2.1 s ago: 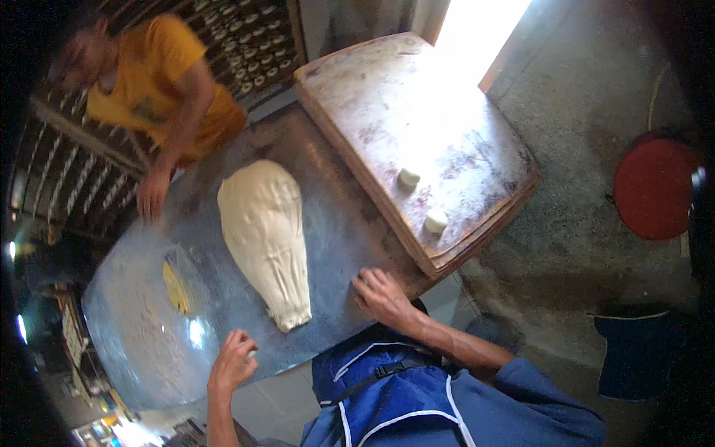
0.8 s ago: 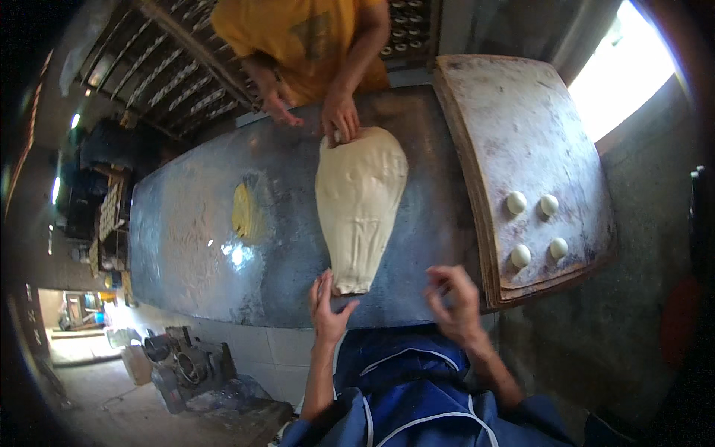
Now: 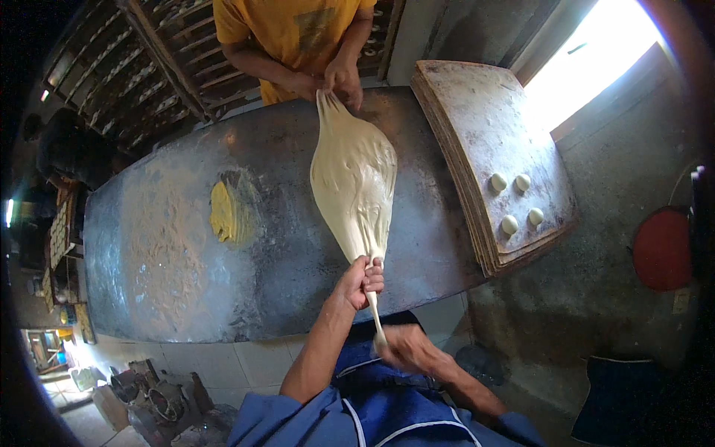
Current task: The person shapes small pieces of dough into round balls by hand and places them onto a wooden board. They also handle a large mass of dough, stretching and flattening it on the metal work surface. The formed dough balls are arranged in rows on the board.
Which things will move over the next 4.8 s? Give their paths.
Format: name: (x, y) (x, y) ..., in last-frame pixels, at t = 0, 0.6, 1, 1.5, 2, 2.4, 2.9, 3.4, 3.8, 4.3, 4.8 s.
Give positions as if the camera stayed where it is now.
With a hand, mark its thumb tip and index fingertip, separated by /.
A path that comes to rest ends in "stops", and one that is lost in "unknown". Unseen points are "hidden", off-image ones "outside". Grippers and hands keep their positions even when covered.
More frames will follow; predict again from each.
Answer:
small dough ball: hidden (434, 356) (368, 323) (317, 292) (286, 266) (314, 284) (288, 283) (424, 214) (544, 183) stops
small dough ball: (381, 341) (326, 287) hidden hidden hidden hidden hidden hidden (567, 226) (548, 219) (555, 215)
left hand: (367, 256)/(372, 262) (425, 355)/(412, 351) (289, 260)/(276, 257) (315, 276)/(304, 273) (301, 262)/(291, 263) (315, 274)/(307, 273) (297, 283)/(288, 279) (417, 238)/(441, 217) (536, 193)/(551, 162) (394, 218)/(377, 189) (244, 229)/(223, 223)
right hand: (377, 344)/(378, 342) (331, 285)/(322, 282) (406, 249)/(411, 235) (404, 276)/(412, 261) (402, 253)/(413, 242) (398, 268)/(410, 257) (417, 253)/(425, 247) (421, 280)/(425, 273) (549, 223)/(575, 219) (541, 226)/(553, 207) (489, 246)/(504, 197)

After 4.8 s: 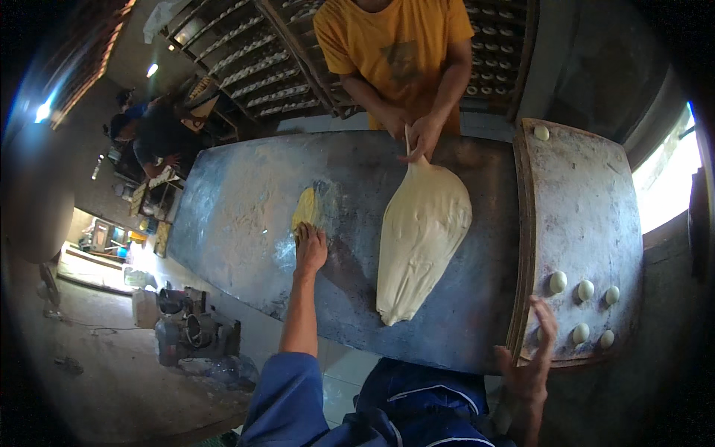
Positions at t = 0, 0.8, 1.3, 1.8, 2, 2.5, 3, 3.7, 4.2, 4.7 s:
small dough ball: hidden hidden hidden hidden hidden (437, 405) (359, 311) (357, 282) (350, 310) (383, 322)
small dough ball: hidden hidden hidden hidden (418, 371) (354, 323) (376, 411) (438, 374) (469, 349) hidden
left hand: (322, 233)/(307, 221) (345, 282)/(373, 252) (390, 311)/(394, 323) (415, 304)/(428, 321) (424, 300)/(426, 309) (426, 394)/(419, 390) (373, 317)/(366, 301) (363, 284)/(354, 280) (362, 307)/(355, 300) (392, 324)/(389, 316)
right hand: (499, 348)/(540, 307) (365, 315)/(385, 270) (393, 331)/(406, 316) (413, 334)/(414, 342) (411, 379)/(415, 379) (354, 328)/(350, 318) (380, 393)/(383, 384) (456, 310)/(468, 304) (458, 342)/(466, 335) (400, 357)/(405, 350)

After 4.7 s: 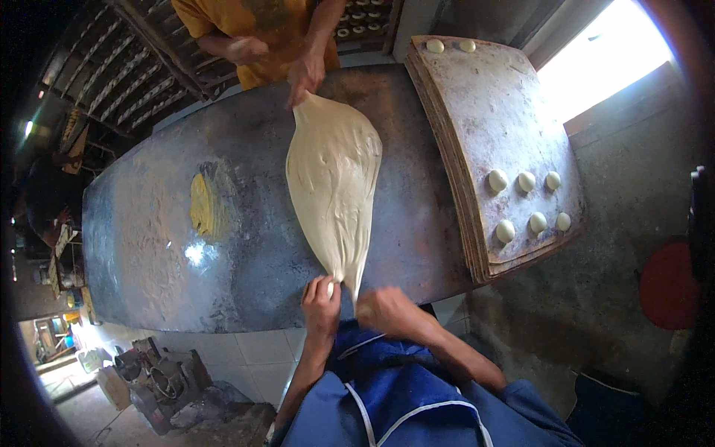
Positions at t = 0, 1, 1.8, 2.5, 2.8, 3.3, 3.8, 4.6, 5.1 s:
small dough ball: (330, 289) (291, 263) (243, 276) (269, 291) (576, 169) (572, 179) stops
small dough ball: hidden hidden hidden hidden (557, 232) (581, 213) stops
small dough piece: hidden hidden hidden hidden hidden hidden hidden (350, 341) (388, 303)
left hand: (339, 287)/(331, 280) (297, 256)/(284, 259) (257, 272)/(251, 273) (274, 296)/(284, 282) (563, 182)/(586, 152) (494, 216)/(497, 180) (328, 257)/(317, 247) (344, 258)/(346, 266) (339, 323)/(337, 318)
right hand: (367, 317)/(367, 308) (384, 253)/(399, 237) (404, 245)/(413, 240) (417, 282)/(419, 273) (551, 242)/(568, 228) (555, 228)/(589, 223) (378, 278)/(368, 282) (340, 344)/(329, 329) (339, 284)/(339, 274)

